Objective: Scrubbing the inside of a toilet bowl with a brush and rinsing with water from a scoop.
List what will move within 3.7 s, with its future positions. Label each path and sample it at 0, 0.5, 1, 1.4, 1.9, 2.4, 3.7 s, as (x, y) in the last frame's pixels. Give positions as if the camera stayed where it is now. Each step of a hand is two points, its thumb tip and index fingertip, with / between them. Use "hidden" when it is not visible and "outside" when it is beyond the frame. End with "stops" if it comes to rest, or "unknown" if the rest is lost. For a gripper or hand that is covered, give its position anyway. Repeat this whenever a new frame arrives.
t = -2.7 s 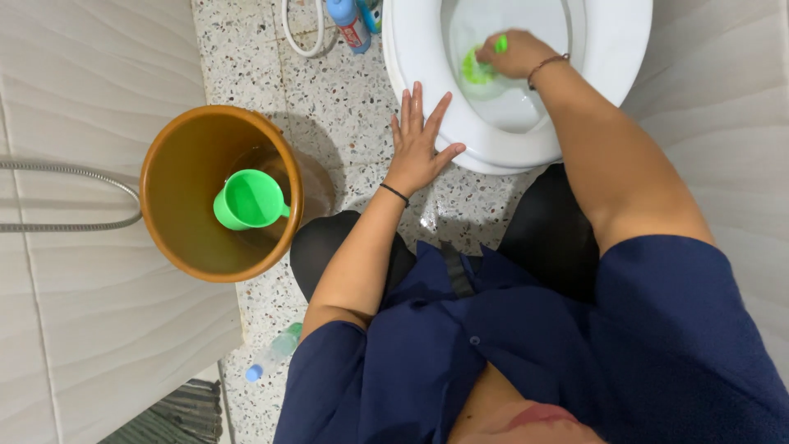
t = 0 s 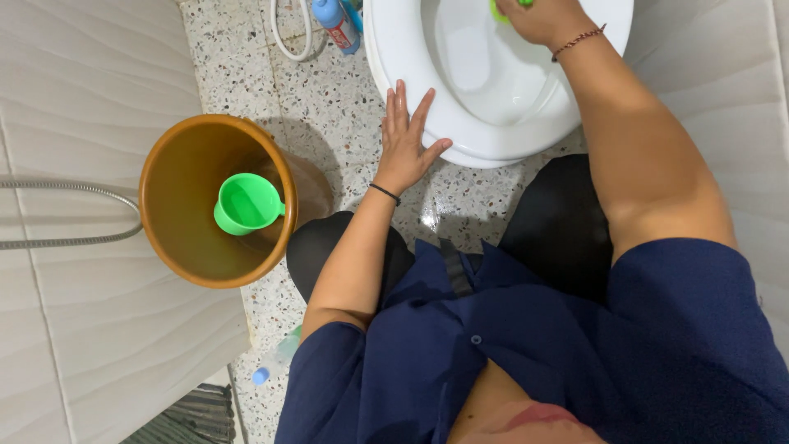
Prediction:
green toilet brush: hidden (506, 18) (505, 27) (491, 45) (490, 26) (473, 17) hidden

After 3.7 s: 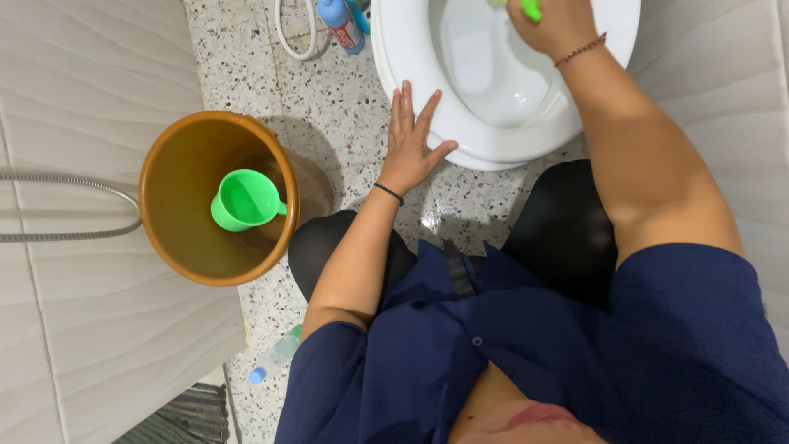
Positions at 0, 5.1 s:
left hand: (458, 144)/(438, 93) (435, 171)/(438, 106)

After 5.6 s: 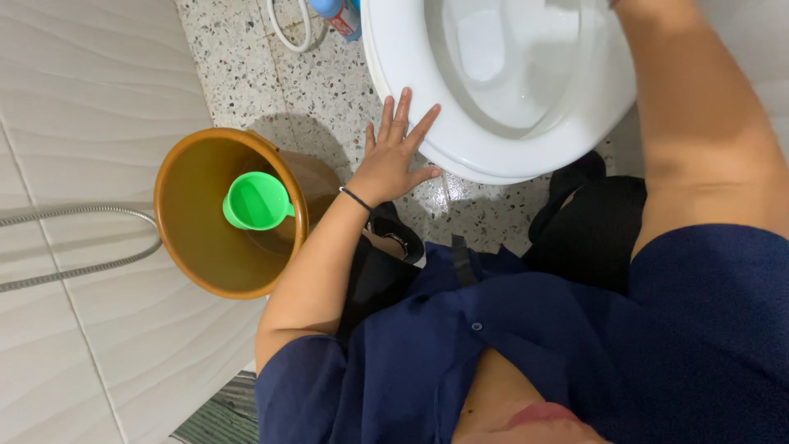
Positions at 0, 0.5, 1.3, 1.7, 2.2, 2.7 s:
green toilet brush: hidden (505, 16) (481, 55) (476, 60) (515, 5) hidden

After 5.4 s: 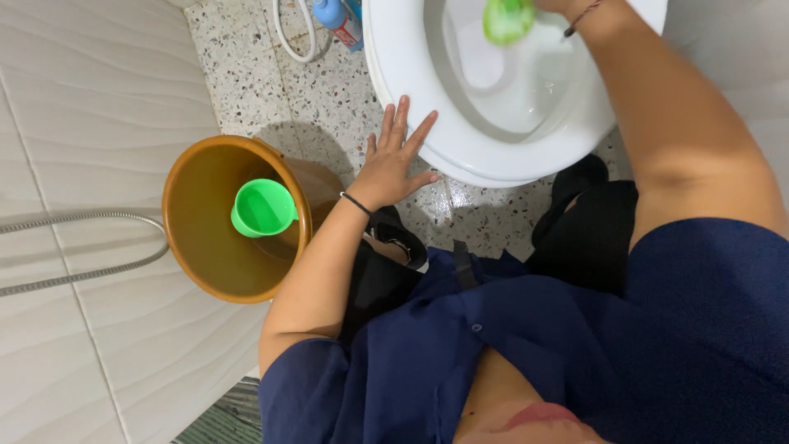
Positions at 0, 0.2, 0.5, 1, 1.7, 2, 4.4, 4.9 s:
green toilet brush: hidden (528, 61) (531, 59) (516, 41) (471, 62) (481, 46) hidden hidden

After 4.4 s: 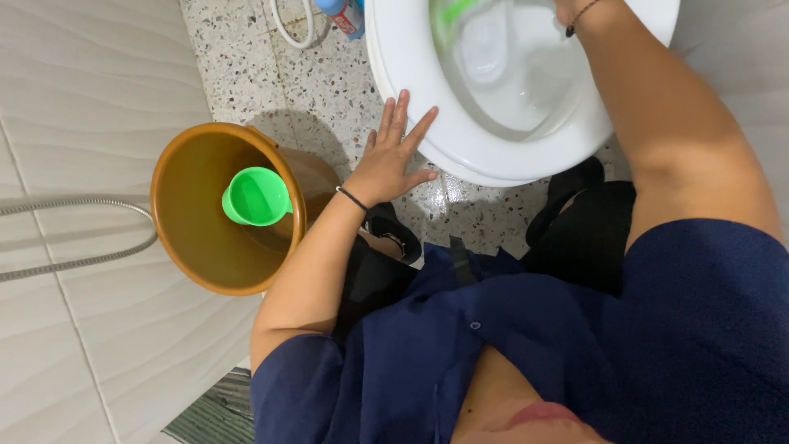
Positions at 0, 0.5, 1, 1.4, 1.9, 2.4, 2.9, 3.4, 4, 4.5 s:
green toilet brush: hidden hidden (485, 42) (464, 9) (497, 67) (527, 71) (536, 49) (544, 27) (486, 42) (497, 23)

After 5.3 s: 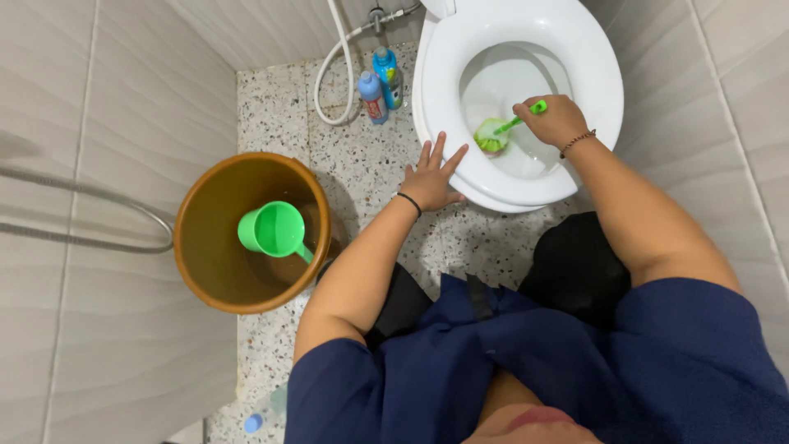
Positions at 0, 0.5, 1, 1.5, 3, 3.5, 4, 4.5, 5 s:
green toilet brush: (509, 125) (496, 130) (542, 68) (524, 104) (537, 101) (538, 90) (530, 112) (539, 117) (524, 140)
right hand: (515, 109)/(520, 115) (498, 133)/(497, 130) (596, 64)/(570, 69) (563, 83)/(539, 98) (513, 94)/(530, 109) (503, 105)/(524, 120) (485, 149)/(510, 150) (496, 146)/(516, 148) (493, 149)/(511, 155)

